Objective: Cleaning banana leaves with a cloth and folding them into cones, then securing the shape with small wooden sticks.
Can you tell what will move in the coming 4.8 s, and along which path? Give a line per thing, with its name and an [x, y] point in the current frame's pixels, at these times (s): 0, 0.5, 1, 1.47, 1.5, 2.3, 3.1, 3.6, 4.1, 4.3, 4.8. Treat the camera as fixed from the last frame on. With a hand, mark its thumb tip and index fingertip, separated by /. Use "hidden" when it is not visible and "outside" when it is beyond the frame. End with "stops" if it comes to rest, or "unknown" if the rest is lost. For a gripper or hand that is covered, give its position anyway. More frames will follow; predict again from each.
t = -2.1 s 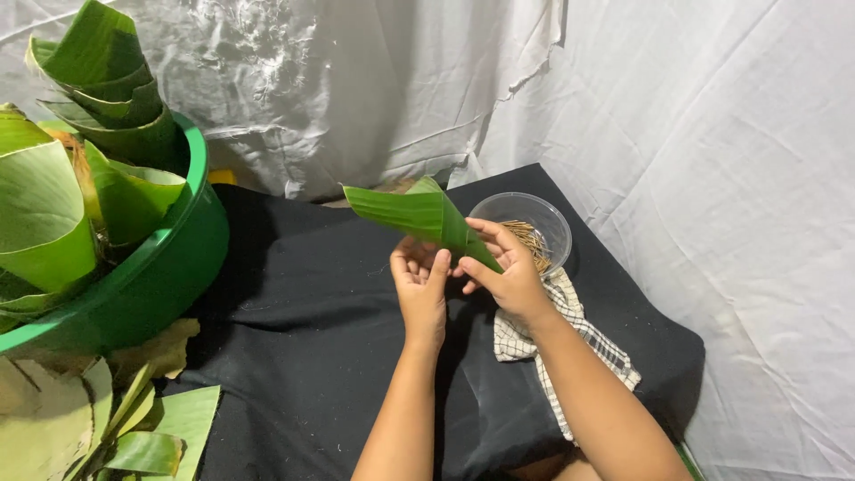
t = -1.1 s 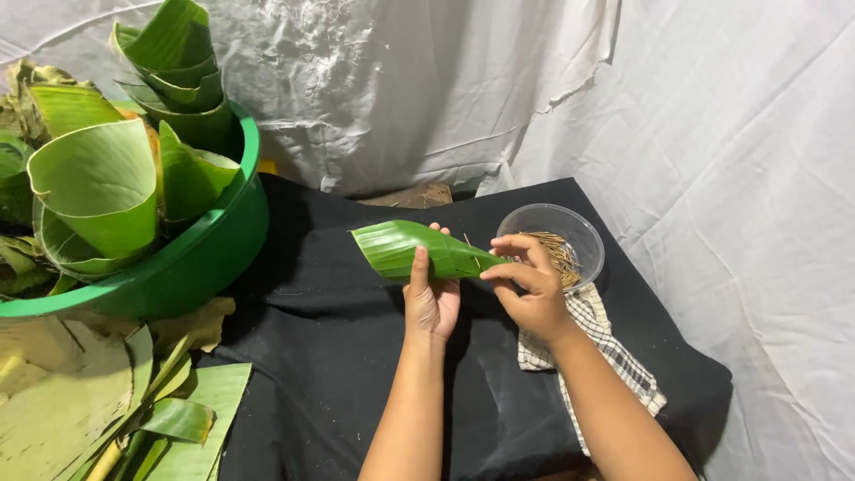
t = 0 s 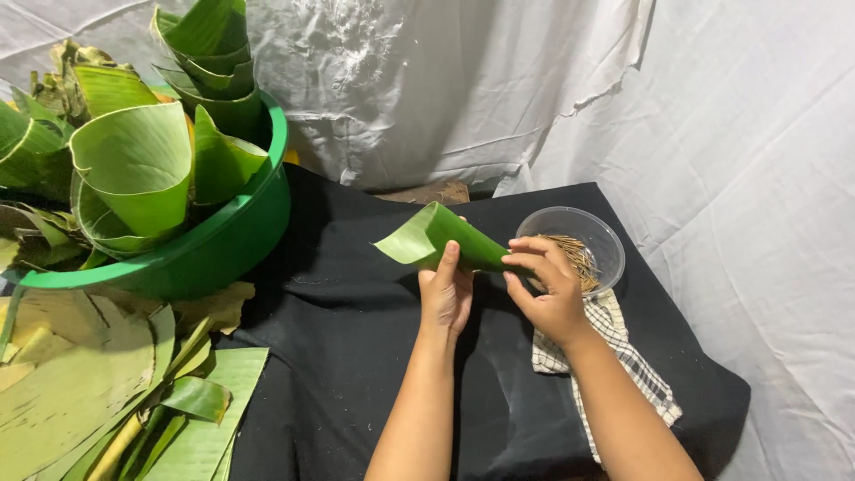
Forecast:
banana leaf cone: [444, 242] [451, 237] [443, 229] [127, 71] [115, 66] [98, 206] stops
cut banana leaf piece: [224, 398] [224, 398] [224, 398] [224, 398] [224, 398] [224, 398] [261, 393] [277, 367] [388, 354] [445, 364] [450, 357]
checkered cloth: [604, 361] [604, 361] [604, 361] [604, 361] [604, 361] [604, 361] [604, 361] [604, 361] [604, 361] [604, 361] [585, 345]
left hand: [456, 244]/[437, 226] [470, 248]/[443, 233] [436, 266]/[386, 207] [169, 145]/[76, 39] [153, 143]/[65, 36] [220, 235]/[192, 169] [247, 463]/[228, 447] [257, 439]/[258, 443] [307, 410]/[312, 412] [378, 446]/[370, 427] [386, 423]/[377, 377]
right hand: [508, 268]/[504, 260] [500, 285]/[500, 279] [431, 286]/[493, 193] [234, 149]/[207, 101] [228, 143]/[196, 94] [244, 226]/[226, 165] [286, 393]/[281, 370] [293, 364]/[326, 325] [450, 351]/[436, 316] [515, 364]/[498, 313] [582, 346]/[569, 326]

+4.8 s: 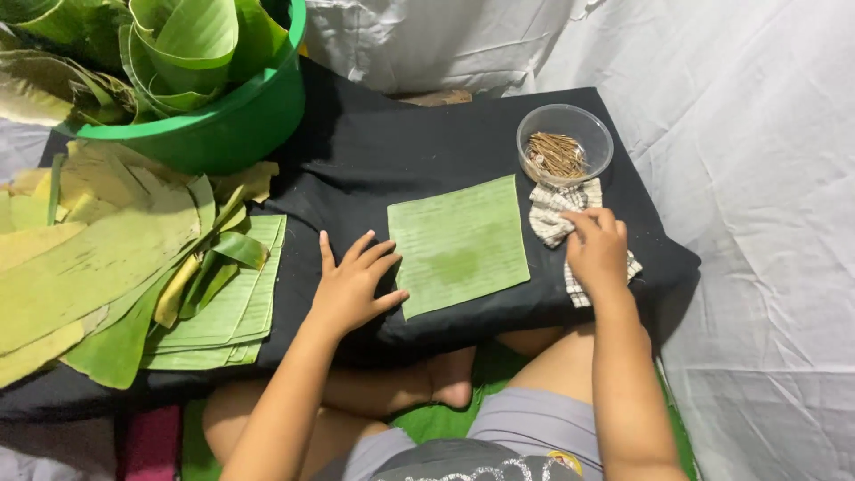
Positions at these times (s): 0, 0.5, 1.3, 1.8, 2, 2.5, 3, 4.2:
cut banana leaf piece: [458, 246] [474, 237] [455, 246] [448, 246] [448, 246] [465, 235] [451, 243] [451, 234]
checkered cloth: [577, 234] [415, 229] [448, 244] [508, 231] [516, 231] [431, 267] [521, 265] [603, 258]
left hand: [403, 295]/[395, 259] [397, 299]/[386, 268] [400, 305]/[392, 270] [401, 306]/[393, 268] [399, 306]/[394, 267] [407, 303]/[387, 251] [406, 305]/[391, 257] [360, 197]/[352, 183]
right hand: [574, 238]/[564, 220] [389, 248]/[374, 224] [428, 234]/[428, 224] [489, 233]/[480, 219] [495, 230]/[493, 211] [398, 278]/[408, 276] [500, 263]/[508, 263] [501, 173]/[499, 169]

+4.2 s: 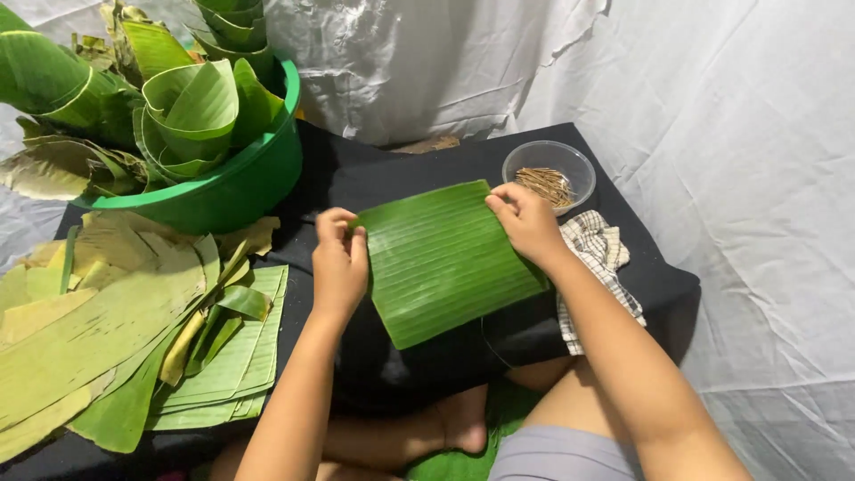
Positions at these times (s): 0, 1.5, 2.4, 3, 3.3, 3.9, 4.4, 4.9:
cut banana leaf piece: [448, 262] [458, 279] [462, 274] [453, 272] [445, 264] [455, 273] [468, 259] [438, 271]
checkered cloth: [597, 274] [446, 251] [433, 280] [560, 262] [585, 268] stops
left hand: [359, 233]/[350, 220] [415, 340]/[386, 290] [408, 330]/[386, 294] [423, 343]/[426, 299] [412, 303]/[424, 292] [395, 302]/[401, 295] [390, 283]/[404, 278] [377, 289]/[361, 270]
right hand: [491, 200]/[489, 197] [430, 256]/[424, 240] [415, 284]/[411, 272] [561, 254]/[555, 238] [500, 312]/[504, 291] [577, 268]/[564, 276] [528, 283]/[554, 230] [499, 245]/[504, 228]

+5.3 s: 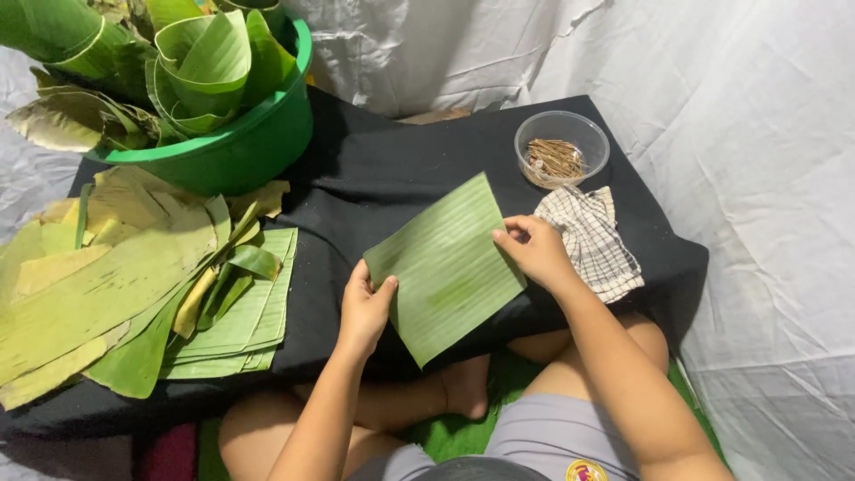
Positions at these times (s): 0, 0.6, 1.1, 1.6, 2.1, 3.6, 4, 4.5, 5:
cut banana leaf piece: [445, 270] [450, 281] [453, 275] [446, 282] [444, 284] [467, 298] [453, 274] [458, 273] [480, 255]
left hand: [391, 277]/[381, 255] [385, 278]/[391, 265] [400, 280]/[409, 282] [403, 280]/[408, 291] [425, 304]/[409, 294] [458, 328]/[457, 334] [430, 283]/[441, 308] [439, 286]/[440, 274] [464, 332]/[444, 280]
right hand: [492, 236]/[500, 228] [516, 201]/[521, 227] [495, 233]/[495, 230] [454, 291]/[458, 290] [458, 296]/[472, 305] [482, 329]/[473, 304] [478, 285]/[557, 214] [450, 341]/[510, 238] [464, 312]/[524, 225]

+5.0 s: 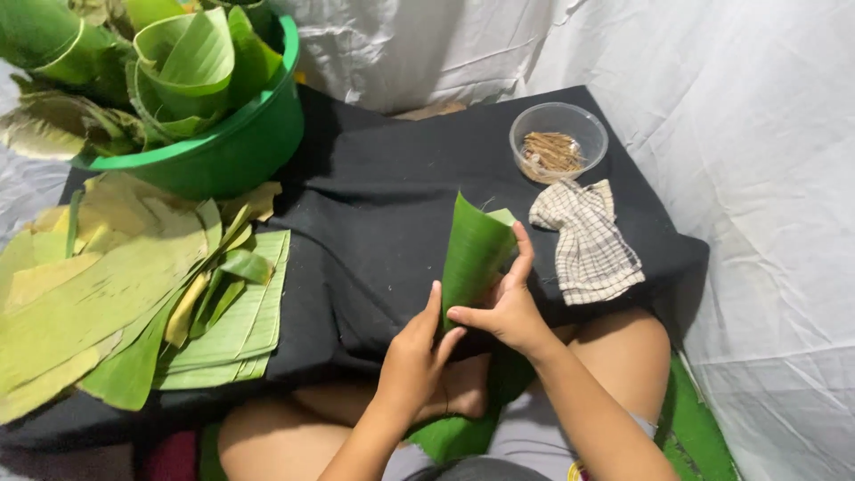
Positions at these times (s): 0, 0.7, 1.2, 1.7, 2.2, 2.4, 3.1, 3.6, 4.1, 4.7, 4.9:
cut banana leaf piece: [473, 258] [481, 133] [497, 111] [495, 110] [495, 111] [496, 107] [489, 98] [489, 99] [497, 99] stops
small wooden stick: hidden hidden hidden hidden [550, 142] [524, 150] [517, 144] [512, 149] stops
left hand: [459, 337]/[436, 285] [475, 191]/[478, 181] [494, 171]/[502, 166] [496, 169]/[503, 162] [497, 168]/[503, 162] [496, 168]/[502, 160] [494, 159]/[497, 153] [496, 157]/[494, 153] [496, 163]/[494, 158] [497, 163]/[493, 154] [497, 160]/[494, 151]
right hand: [459, 316]/[517, 226] [567, 162]/[565, 142] [569, 146]/[566, 150] [567, 152]/[569, 161] [563, 144]/[556, 138] [534, 140]/[536, 132] [532, 139]/[535, 136] [522, 146]/[524, 144] [525, 147]/[526, 145] [513, 154]/[515, 149] [521, 145]/[522, 138]

